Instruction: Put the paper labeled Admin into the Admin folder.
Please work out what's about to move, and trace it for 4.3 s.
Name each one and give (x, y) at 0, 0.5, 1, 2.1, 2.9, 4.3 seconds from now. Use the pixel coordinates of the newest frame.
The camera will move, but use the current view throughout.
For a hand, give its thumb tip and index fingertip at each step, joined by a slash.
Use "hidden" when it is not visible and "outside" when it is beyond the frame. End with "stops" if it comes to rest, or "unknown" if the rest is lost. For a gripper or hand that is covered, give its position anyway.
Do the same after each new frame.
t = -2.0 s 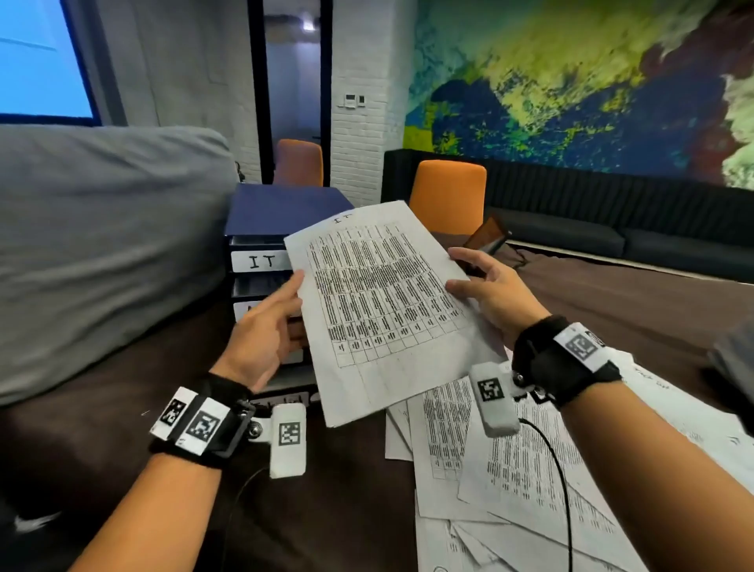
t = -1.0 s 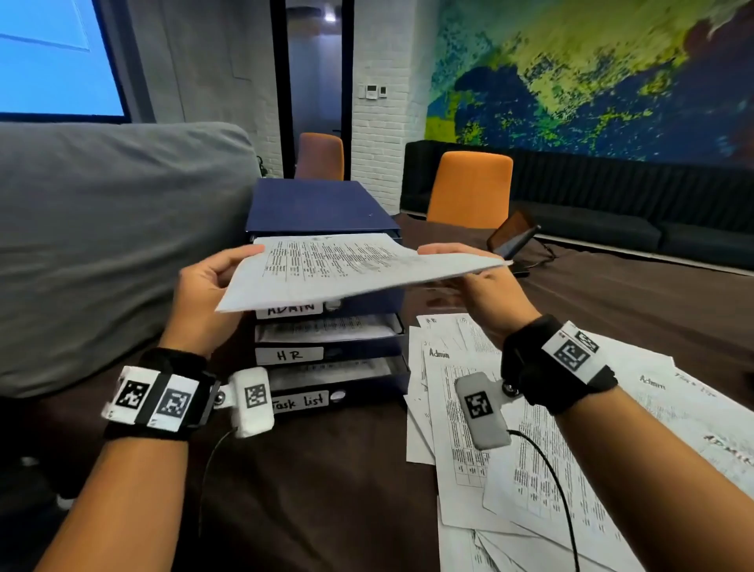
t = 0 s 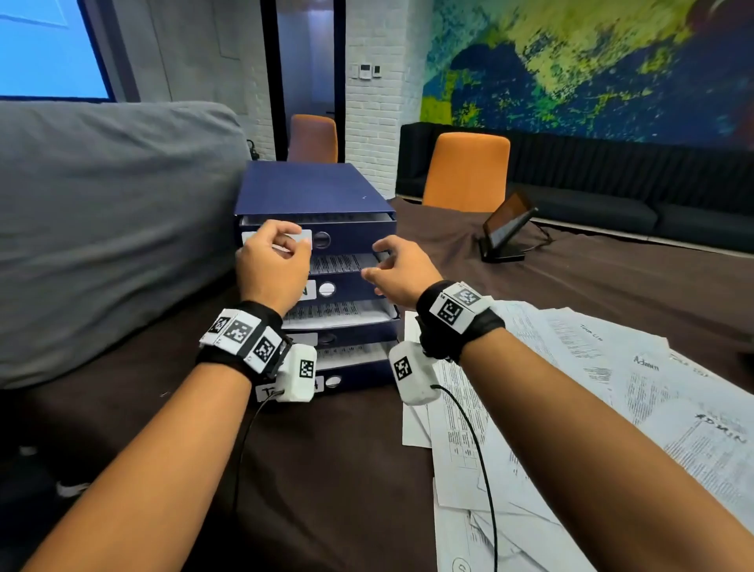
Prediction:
printed papers labeled Admin: (474, 425) (474, 425) (474, 425) (583, 447) (589, 435) (535, 450)
left hand: (305, 240)/(303, 236) (456, 339)/(456, 338) (561, 433)/(503, 384) (523, 420)/(525, 418) (499, 432)/(505, 412) (479, 435)/(486, 410)
right hand: (360, 272)/(371, 251) (471, 342)/(479, 335) (585, 473)/(596, 458) (612, 497)/(619, 492) (535, 468)/(534, 464) (695, 517)/(750, 531)

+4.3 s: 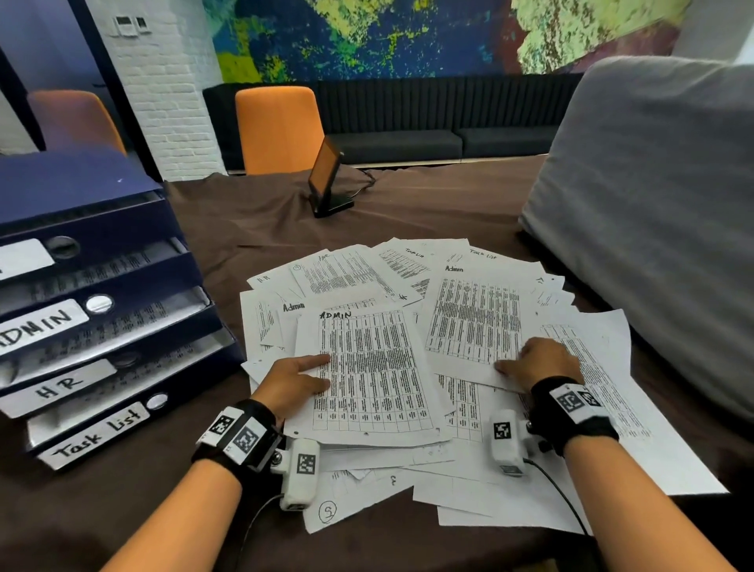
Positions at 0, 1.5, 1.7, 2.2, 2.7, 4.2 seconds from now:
printed papers labeled Admin: (368, 374) (370, 359) (349, 351) (306, 366) (299, 375) (352, 367)
left hand: (328, 383)/(331, 357) (291, 316)/(328, 356) (318, 335)/(317, 347) (241, 379)/(265, 342) (242, 389)/(266, 364) (312, 375)/(315, 336)
right hand: (496, 366)/(527, 358) (427, 359)/(420, 365) (403, 367)/(402, 384) (396, 375)/(425, 346) (399, 360)/(412, 350) (395, 365)/(401, 380)

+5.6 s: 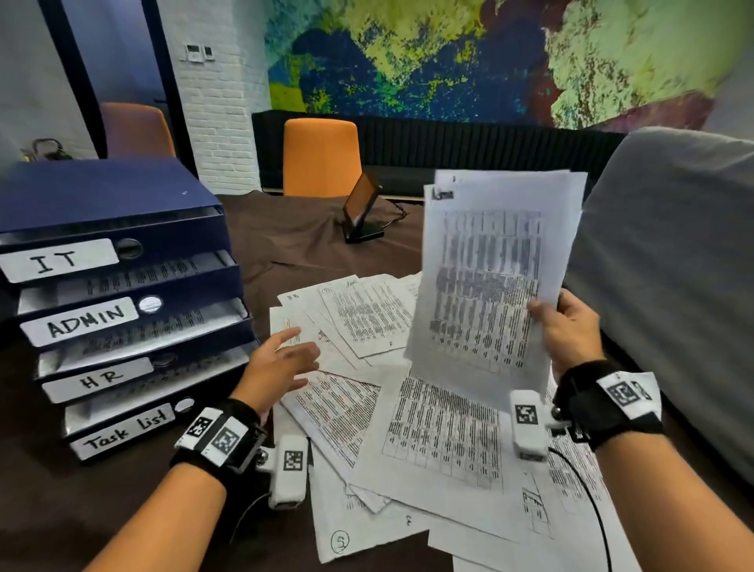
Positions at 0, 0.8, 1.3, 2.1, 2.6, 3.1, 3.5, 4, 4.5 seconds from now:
printed papers labeled Admin: (489, 287) (439, 306) (434, 305) (326, 283) (230, 264) (205, 295) (244, 309) (184, 264) (147, 260)
left hand: (322, 349)/(304, 328) (395, 300)/(391, 290) (390, 320)/(389, 323) (263, 298)/(214, 250) (116, 276)/(136, 255) (91, 320)/(126, 311) (153, 328)/(187, 317) (19, 297)/(83, 286) outside/(49, 277)
right hand: (528, 303)/(523, 293) (487, 334)/(479, 307) (467, 356)/(454, 346) (415, 313)/(412, 275) (331, 257)/(317, 252) (317, 242)/(300, 270) (377, 241)/(352, 275) (292, 198)/(266, 234) (264, 183)/(231, 217)

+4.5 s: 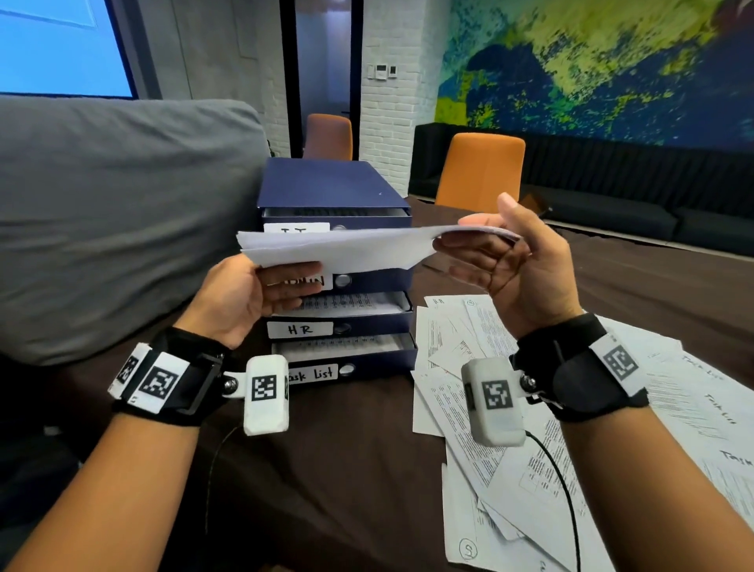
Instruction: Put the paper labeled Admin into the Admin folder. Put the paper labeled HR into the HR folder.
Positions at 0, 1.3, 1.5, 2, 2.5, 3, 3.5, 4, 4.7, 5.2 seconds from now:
printed papers labeled Admin: (365, 246) (337, 270) (339, 259) (340, 254) hidden hidden hidden hidden hidden hidden
printed papers labeled HR: (522, 342) (522, 342) (522, 342) (522, 342) (522, 342) (522, 342) (595, 388) (654, 430) (633, 432) (616, 432)
left hand: (265, 253)/(307, 247) (260, 237)/(286, 250) (262, 245)/(277, 254) (354, 292)/(341, 260) (510, 355)/(512, 348) (532, 404)/(519, 386) (542, 412)/(538, 406) (563, 421)/(524, 390) (547, 428)/(554, 417) (512, 395)/(512, 400)
right hand: (498, 198)/(456, 223) (403, 244)/(406, 255) (386, 251)/(409, 245) (367, 291)/(373, 283) (553, 369)/(559, 374) (602, 448)/(614, 443) (625, 433)/(626, 434) (693, 494)/(693, 493) (674, 489)/(707, 481) (688, 510)/(690, 508)

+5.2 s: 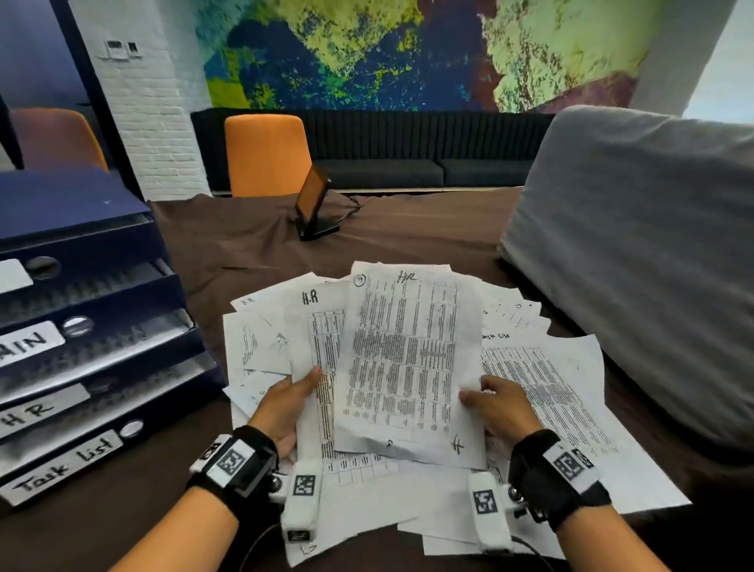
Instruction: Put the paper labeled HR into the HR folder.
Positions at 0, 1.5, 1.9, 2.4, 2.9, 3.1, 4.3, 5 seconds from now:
printed papers labeled HR: (401, 363) (386, 392) (417, 373) (370, 396) (348, 370) (353, 366) (298, 383) (290, 390)
left hand: (321, 370)/(328, 373) (341, 384)/(344, 373) (351, 432)/(354, 397) (321, 402)/(328, 395) (310, 378)/(306, 371) (311, 371)/(303, 365) (237, 384)/(250, 389) (221, 402)/(236, 405)
right hand: (464, 395)/(463, 394) (442, 394)/(433, 395) (470, 379)/(461, 383) (423, 397)/(424, 388) (414, 382)/(421, 371) (419, 378)/(422, 375) (363, 368)/(363, 339) (329, 362)/(356, 343)

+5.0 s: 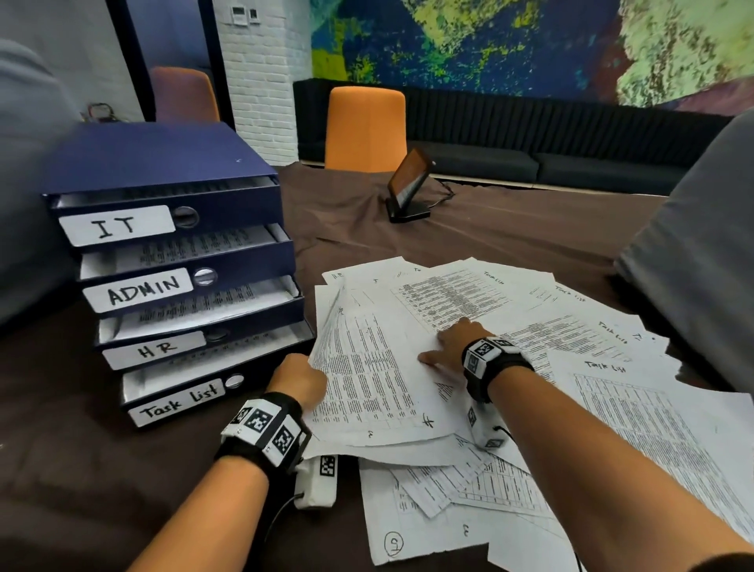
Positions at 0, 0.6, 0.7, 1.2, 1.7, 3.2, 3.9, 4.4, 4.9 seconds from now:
printed papers labeled HR: (368, 373) (375, 372) (372, 366) (415, 334) (635, 309) (500, 310) (472, 308) (364, 359) (267, 376)
left hand: (312, 373)/(323, 379) (327, 382)/(329, 377) (331, 380)/(330, 374) (376, 348)/(365, 339) (351, 344)/(348, 336) (453, 315)/(454, 302) (425, 276)/(424, 272) (286, 332)/(244, 271) (155, 371)/(179, 366)
right hand: (417, 355)/(444, 341) (445, 318)/(445, 323) (443, 324)/(444, 316) (475, 342)/(480, 345) (648, 331)/(656, 340) (547, 340)/(548, 325) (538, 352)/(533, 344) (436, 334)/(424, 307) (354, 342)/(348, 347)

